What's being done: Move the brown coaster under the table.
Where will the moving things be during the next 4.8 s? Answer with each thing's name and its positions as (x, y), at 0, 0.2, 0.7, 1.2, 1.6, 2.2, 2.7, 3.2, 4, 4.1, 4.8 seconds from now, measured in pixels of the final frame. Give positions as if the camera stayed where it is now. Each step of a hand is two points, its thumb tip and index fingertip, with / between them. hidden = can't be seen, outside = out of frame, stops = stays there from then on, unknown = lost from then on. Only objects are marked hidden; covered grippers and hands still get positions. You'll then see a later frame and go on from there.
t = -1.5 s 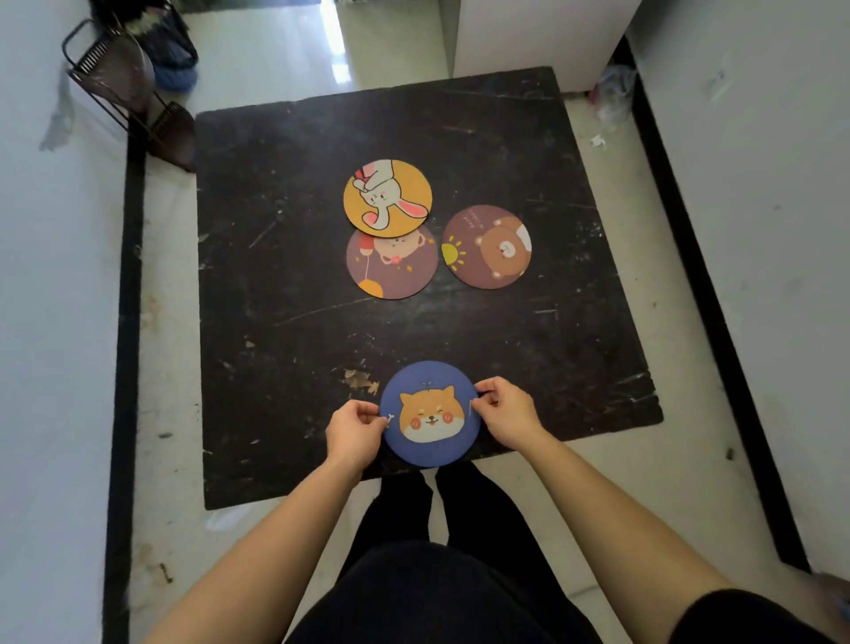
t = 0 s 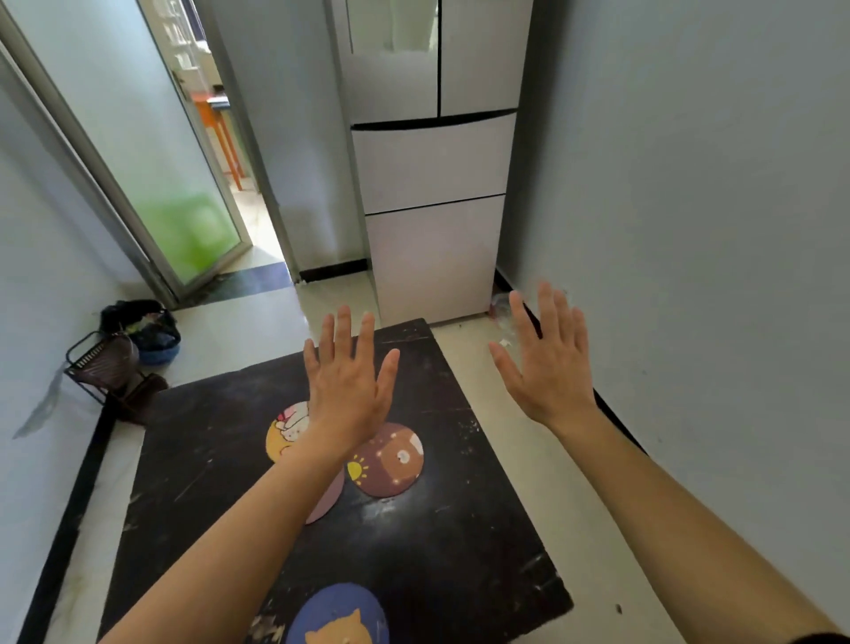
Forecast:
brown bear coaster with sun: (385, 459) (385, 459) (385, 459) (385, 459) (385, 459) (386, 462) (406, 446) (432, 435) (442, 434) stops
left hand: (391, 352)/(366, 317) (497, 347)/(466, 314) (562, 340)/(523, 319) (467, 299)/(432, 293) (388, 373)/(351, 385) (393, 468)/(390, 502) (428, 461)/(425, 484) (461, 447)/(457, 461) (471, 451)/(475, 442) (471, 450)/(477, 439) (325, 282)/(270, 276)
right hand: (496, 344)/(519, 294) (603, 332)/(621, 290) (663, 299)/(674, 258) (513, 265)/(508, 228) (394, 305)/(374, 277) (389, 423)/(361, 419) (406, 414)/(398, 414) (454, 407)/(467, 401) (458, 405)/(470, 398) (459, 405)/(467, 397) (338, 230)/(305, 192)

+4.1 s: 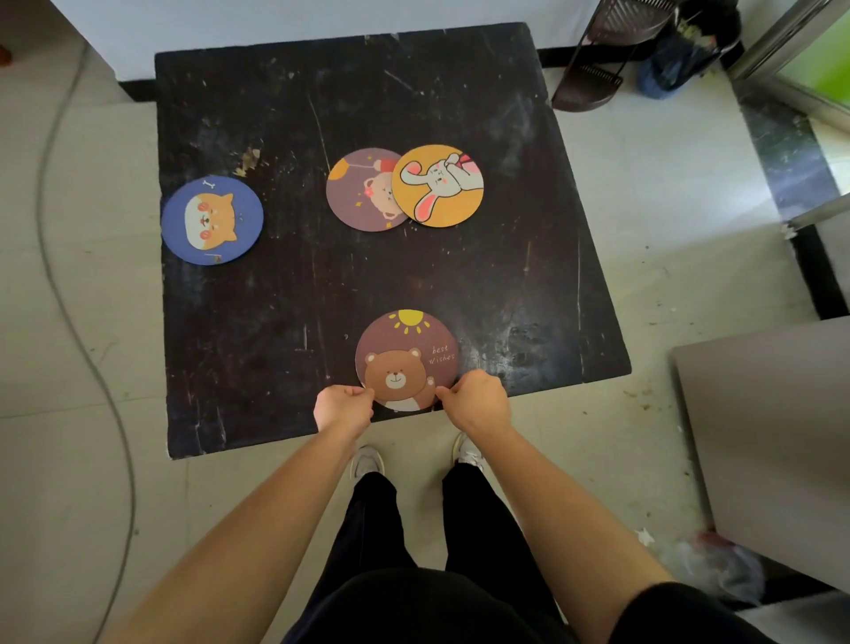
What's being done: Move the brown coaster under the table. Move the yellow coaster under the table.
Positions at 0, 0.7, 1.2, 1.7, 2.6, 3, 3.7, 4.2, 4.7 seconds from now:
yellow rabbit coaster: (438, 186) (438, 186) (438, 186) (438, 186) (438, 186) (438, 186) (439, 181) (494, 187) (521, 180)
left hand: (367, 391)/(374, 401) outside outside outside outside (488, 42)/(442, 78) (472, 190)/(444, 205) (523, 203)/(493, 223) (554, 197)/(524, 215)
right hand: (438, 390)/(454, 408) outside outside outside outside outside (449, 138)/(414, 138) (509, 139)/(478, 150) (545, 136)/(515, 150)

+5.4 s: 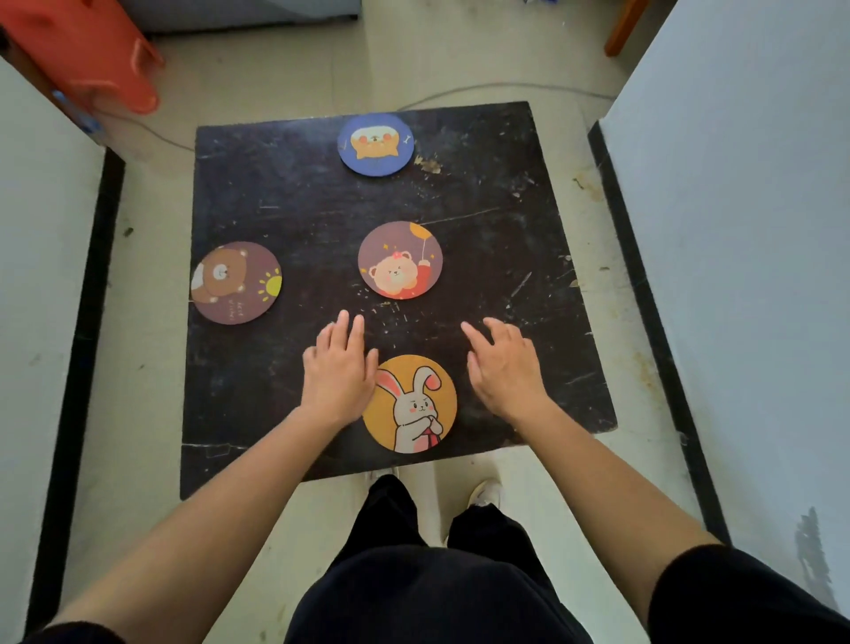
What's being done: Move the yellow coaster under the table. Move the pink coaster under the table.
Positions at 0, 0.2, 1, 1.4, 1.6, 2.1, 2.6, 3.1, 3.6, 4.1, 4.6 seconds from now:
pink bear coaster with balloon: (400, 260) (400, 260) (400, 260) (400, 260) (400, 260) (400, 260) (400, 260) (407, 262) (500, 248) (527, 246) (529, 246)
left hand: (375, 348)/(356, 315) (385, 251)/(358, 210) (665, 207)/(617, 169) (634, 158)/(581, 138) (580, 138)/(531, 129) (468, 154)/(416, 168) (424, 238)/(393, 265) (405, 285)/(374, 297) (507, 277)/(502, 289) (541, 279)/(539, 289) (546, 273)/(537, 285)
right hand: (471, 353)/(470, 321) (506, 253)/(522, 216) (757, 178)/(751, 140) (705, 114)/(688, 81) (636, 89)/(619, 61) (476, 89)/(443, 69) (411, 183)/(378, 171) (428, 225)/(404, 224) (483, 207)/(460, 216) (514, 210)/(489, 221) (527, 207)/(498, 219)

